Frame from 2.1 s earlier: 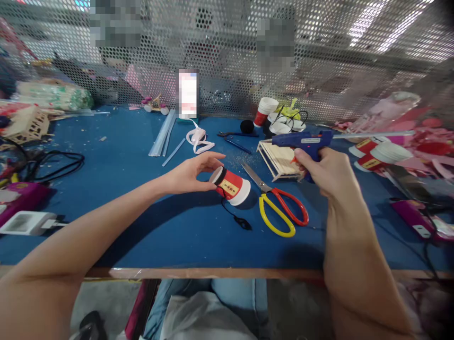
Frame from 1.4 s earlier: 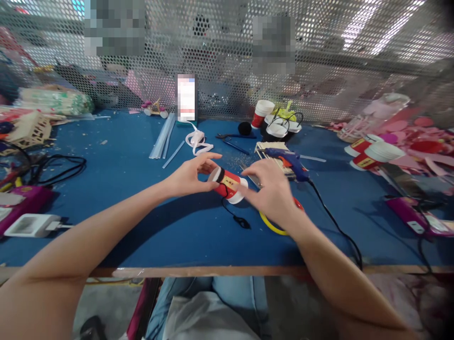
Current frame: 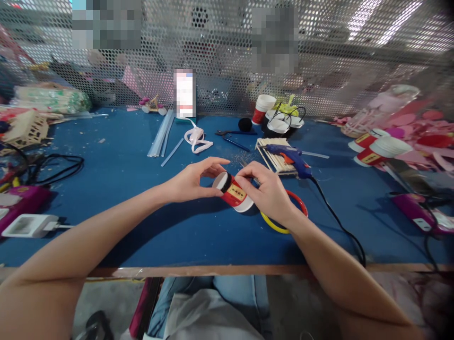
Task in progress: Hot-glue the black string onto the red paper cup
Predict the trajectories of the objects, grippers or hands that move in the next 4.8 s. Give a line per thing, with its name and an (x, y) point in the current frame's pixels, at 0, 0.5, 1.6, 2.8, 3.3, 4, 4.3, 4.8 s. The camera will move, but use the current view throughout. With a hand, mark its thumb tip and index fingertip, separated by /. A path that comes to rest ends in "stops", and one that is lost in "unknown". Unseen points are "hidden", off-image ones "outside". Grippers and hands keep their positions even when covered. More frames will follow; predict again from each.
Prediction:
red and white paper cup: (233, 192) (231, 194) (230, 195) (228, 184) stops
black string: (230, 179) (229, 181) (226, 187) (234, 191) (242, 209) stops
blue hot glue gun: (292, 158) (292, 158) (292, 158) (292, 158) (289, 155) (287, 154) (273, 174) (268, 179)
left hand: (222, 195)/(231, 165) (221, 198)/(234, 167) (232, 204)/(234, 170) (216, 187)/(228, 162) (215, 187)/(228, 163) (216, 186)/(225, 159) (217, 184)/(222, 158) (216, 183)/(222, 157)
right hand: (238, 177)/(238, 183) (237, 178)/(237, 180) (237, 182)/(237, 186) (241, 191)/(245, 203) (293, 162)/(296, 159) (271, 167)/(278, 173) (258, 186)/(271, 195) (261, 188)/(256, 193)

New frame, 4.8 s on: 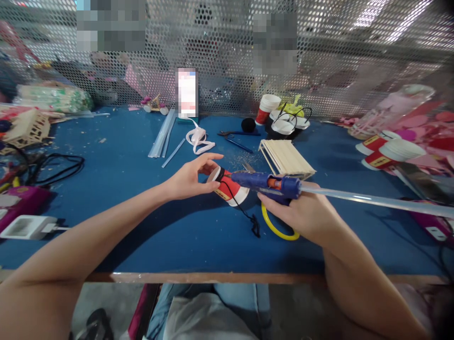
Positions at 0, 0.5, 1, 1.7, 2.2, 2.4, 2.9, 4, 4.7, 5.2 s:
red and white paper cup: (229, 188) (230, 188) (229, 189) (230, 191) (230, 189) (229, 188) (226, 187) (229, 182) (228, 174) (226, 176)
black string: (243, 212) (242, 211) (242, 212) (238, 214) (239, 213) (239, 212) (238, 209) (240, 210) (238, 203) (246, 206)
blue hot glue gun: (273, 185) (272, 187) (274, 186) (276, 183) (275, 180) (273, 180) (266, 188) (302, 144) (294, 154) (294, 154)
left hand: (218, 186)/(224, 159) (218, 186)/(224, 159) (217, 187)/(226, 159) (214, 193)/(229, 162) (213, 193)/(229, 162) (213, 193)/(228, 162) (214, 189)/(223, 159) (214, 188)/(223, 157) (216, 181)/(220, 150) (215, 182)/(219, 152)
right hand: (266, 193)/(259, 198) (265, 194)/(259, 199) (266, 197)/(261, 202) (265, 194)/(283, 207) (263, 191)/(280, 205) (264, 191)/(270, 199) (259, 196)/(260, 198) (293, 151)/(295, 159) (238, 177)/(246, 171) (236, 178)/(239, 185)

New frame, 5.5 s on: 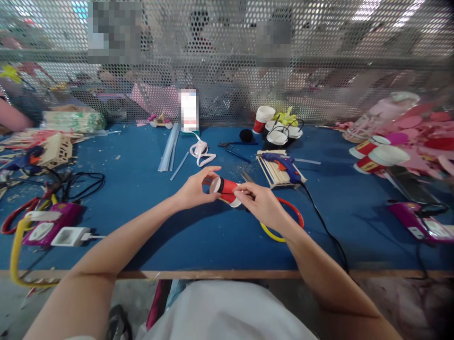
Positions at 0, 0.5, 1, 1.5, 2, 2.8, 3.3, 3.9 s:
red and white paper cup: (226, 191) (231, 199) (234, 202) (235, 206) (231, 207) (230, 203) stops
black string: (228, 194) (228, 191) (228, 194) (230, 199) (226, 203) (226, 202) (226, 199) (227, 196)
left hand: (217, 195)/(221, 169) (222, 203)/(228, 176) (222, 207)/(230, 180) (223, 212)/(233, 185) (234, 220)/(233, 187) (230, 216)/(236, 185) (228, 211)/(232, 183) (225, 208)/(232, 181)

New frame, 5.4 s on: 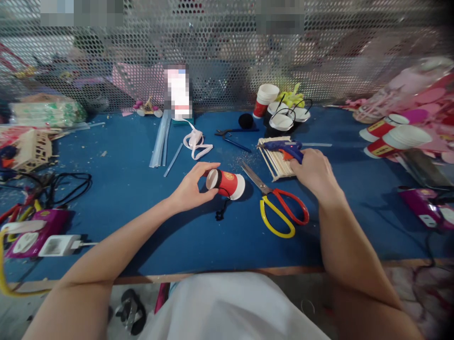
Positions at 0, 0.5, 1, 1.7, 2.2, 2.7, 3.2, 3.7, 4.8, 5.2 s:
blue hot glue gun: (287, 149) (278, 163) (267, 185) (259, 191) (259, 191) (265, 185) (267, 184) (265, 183) (265, 184) (267, 176)
right hand: (292, 161)/(296, 156) (264, 182)/(271, 184) (254, 197)/(262, 202) (254, 199)/(255, 197) (253, 200)/(255, 198) (262, 194)/(256, 194) (273, 195)/(256, 196) (265, 195)/(255, 195) (264, 195)/(256, 197) (255, 186)/(258, 189)

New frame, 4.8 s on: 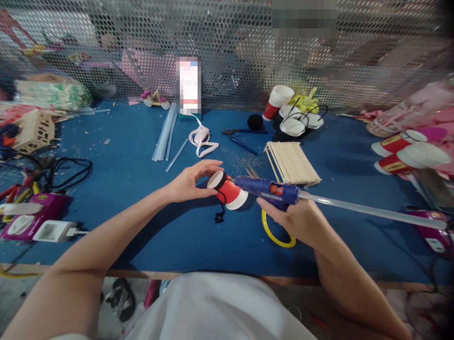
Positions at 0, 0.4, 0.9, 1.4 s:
blue hot glue gun: (272, 191) (274, 183) (303, 154) (299, 165)
right hand: (268, 202)/(259, 202) (260, 191)/(262, 194) (299, 158)/(308, 162) (239, 195)/(247, 186)

